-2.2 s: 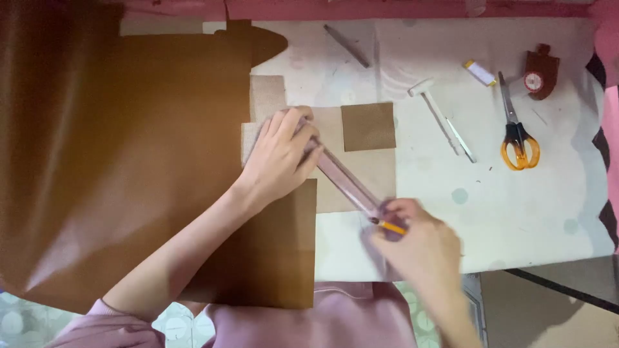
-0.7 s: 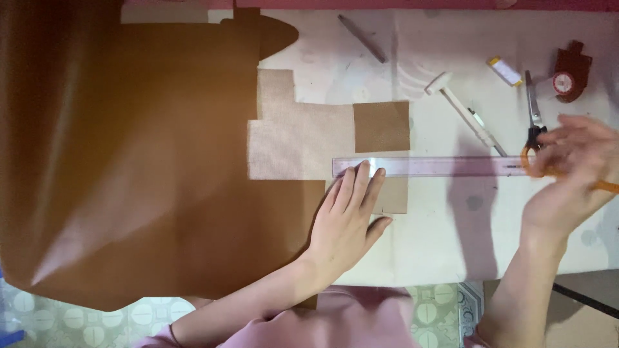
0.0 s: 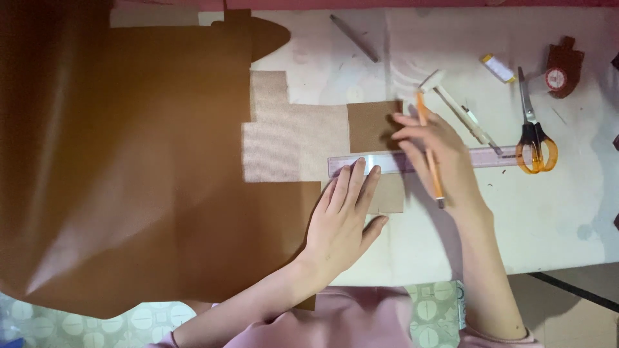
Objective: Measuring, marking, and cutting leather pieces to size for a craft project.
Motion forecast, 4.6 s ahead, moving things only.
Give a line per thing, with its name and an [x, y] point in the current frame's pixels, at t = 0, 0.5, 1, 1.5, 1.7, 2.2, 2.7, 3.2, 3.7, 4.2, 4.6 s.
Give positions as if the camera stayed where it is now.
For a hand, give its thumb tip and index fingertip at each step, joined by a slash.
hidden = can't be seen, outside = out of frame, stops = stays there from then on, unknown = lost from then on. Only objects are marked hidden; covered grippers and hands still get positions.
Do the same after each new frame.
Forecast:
clear pink ruler: [431, 160] [432, 187] stops
orange pencil: [430, 147] [391, 135] [391, 136] [481, 120] [471, 129] [422, 136] [439, 140] [507, 158] [425, 145] [426, 125] [426, 125]
brown leather square: [375, 126] [374, 128] [375, 128] [376, 126] [376, 126] [376, 126] [376, 126] [376, 126] [383, 106] [398, 79] [398, 79]
left hand: [385, 216]/[376, 169] [386, 215]/[377, 169] [385, 215]/[377, 168] [386, 216]/[377, 169] [387, 216]/[377, 168] [386, 216]/[376, 168] [386, 216]/[377, 169] [385, 217]/[376, 173] [373, 267]/[379, 271] [323, 110]/[328, 96] [330, 122]/[330, 112]
right hand: [401, 139]/[395, 135] [362, 142]/[370, 139] [360, 143]/[372, 138] [494, 101]/[455, 90] [454, 105]/[437, 106] [375, 123]/[383, 149] [393, 126]/[403, 156] [467, 117]/[440, 127] [384, 128]/[404, 123] [450, 104]/[424, 82] [409, 114]/[405, 96]

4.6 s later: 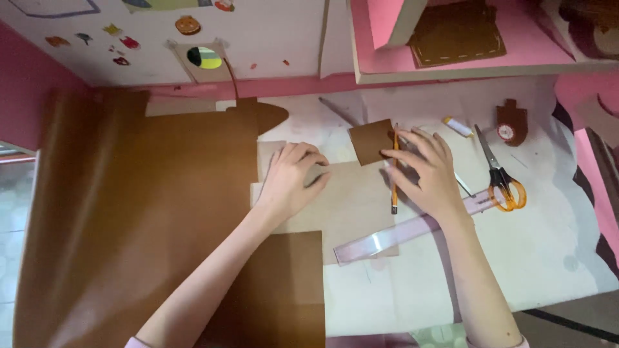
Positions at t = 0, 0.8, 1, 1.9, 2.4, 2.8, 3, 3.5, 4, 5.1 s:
orange-handled scissors: [498, 174] [498, 174] [498, 174] [498, 174] [498, 174] [495, 173] [498, 174] [502, 170] [515, 153] [437, 195]
left hand: [324, 177]/[323, 169] [323, 177]/[330, 164] [323, 176]/[330, 164] [324, 179]/[332, 165] [321, 171]/[334, 169] [319, 171]/[333, 169] [319, 171]/[332, 170] [315, 171]/[328, 166] [325, 176]/[334, 166] [323, 168]/[335, 161]
right hand: [389, 166]/[383, 153] [374, 172]/[367, 152] [373, 173]/[367, 151] [374, 175]/[368, 154] [470, 167]/[463, 161] [502, 197]/[508, 186] [504, 192]/[507, 193] [507, 183]/[515, 187] [516, 168]/[532, 170] [446, 211]/[457, 213]

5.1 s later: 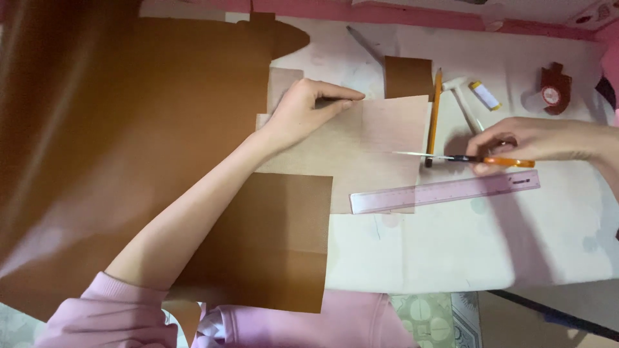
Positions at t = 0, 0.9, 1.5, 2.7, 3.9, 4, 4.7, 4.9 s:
orange-handled scissors: [464, 159] [456, 159] [456, 157] [438, 152] [420, 152] [421, 152] [421, 153] [423, 166]
right hand: [473, 175]/[483, 180] [466, 174]/[481, 182] [473, 172]/[483, 177] [453, 167]/[466, 172] [433, 168]/[454, 169] [434, 166]/[450, 172] [437, 169]/[456, 173] [441, 186]/[452, 197]

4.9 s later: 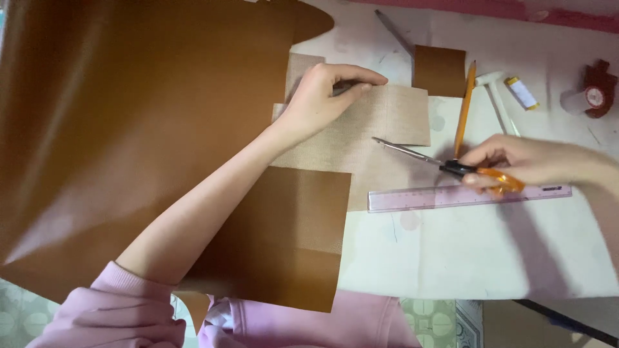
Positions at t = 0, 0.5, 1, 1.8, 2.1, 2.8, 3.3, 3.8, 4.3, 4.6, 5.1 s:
orange-handled scissors: [451, 167] [409, 191] [395, 202] [386, 176] [386, 176] [388, 178] [391, 170] [391, 160] [390, 162] [390, 154] [390, 149]
right hand: [466, 188]/[476, 200] [416, 197]/[408, 242] [397, 223]/[394, 248] [382, 187]/[379, 229] [381, 187]/[377, 230] [384, 192]/[389, 227] [383, 185]/[393, 220] [384, 174]/[398, 209] [381, 176]/[397, 212] [384, 166]/[390, 202] [385, 163]/[398, 198]

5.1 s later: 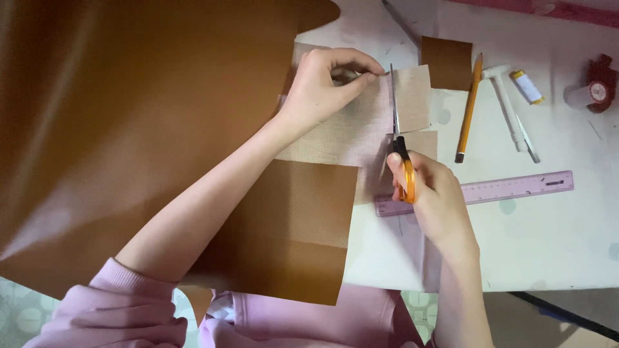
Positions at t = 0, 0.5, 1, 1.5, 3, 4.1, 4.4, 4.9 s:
orange-handled scissors: [399, 141] [403, 140] [516, 149] [510, 163] [508, 156] stops
brown leather square: [447, 63] [447, 63] [447, 63] [447, 63] [388, 93] [389, 95] [389, 96] [380, 71]
leather square with beige backing: hidden [416, 93] [418, 91] [445, 59] [399, 84] [403, 86] [403, 87] [395, 60]
left hand: [370, 76]/[382, 76] [370, 78]/[383, 78] [384, 89]/[385, 95] [404, 60]/[407, 51] [382, 114]/[389, 50] [377, 113]/[387, 52] [378, 115]/[390, 53] [375, 77]/[361, 4]
right hand: [392, 156]/[405, 192] [393, 155]/[406, 189] [495, 173]/[503, 203] [530, 160]/[523, 160] [405, 72]/[413, 61] [404, 64]/[414, 40] [405, 68]/[415, 43] [405, 78]/[406, 68]

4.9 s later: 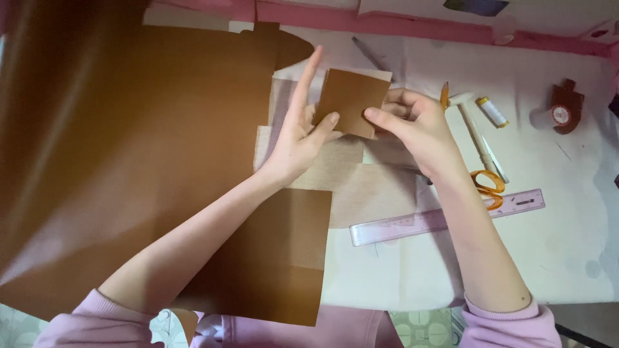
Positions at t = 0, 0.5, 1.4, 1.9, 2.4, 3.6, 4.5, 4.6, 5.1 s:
brown leather square: [351, 102] [354, 103] [351, 105] [351, 107] [344, 99] [350, 88] [341, 93] stops
leather square with beige backing: [354, 99] [356, 99] [353, 100] [352, 103] [344, 93] [346, 84] [341, 90] stops
left hand: [337, 114]/[320, 52] [341, 119]/[342, 72] [342, 122]/[337, 69] [344, 126]/[345, 76] [338, 118]/[333, 67] [337, 113]/[335, 83] [328, 117]/[319, 66] stops
right hand: [369, 112]/[371, 102] [371, 109]/[379, 100] [385, 91]/[383, 90] [382, 92]/[380, 92] [374, 114]/[375, 103] [376, 100]/[376, 99] [367, 110]/[368, 103] stops

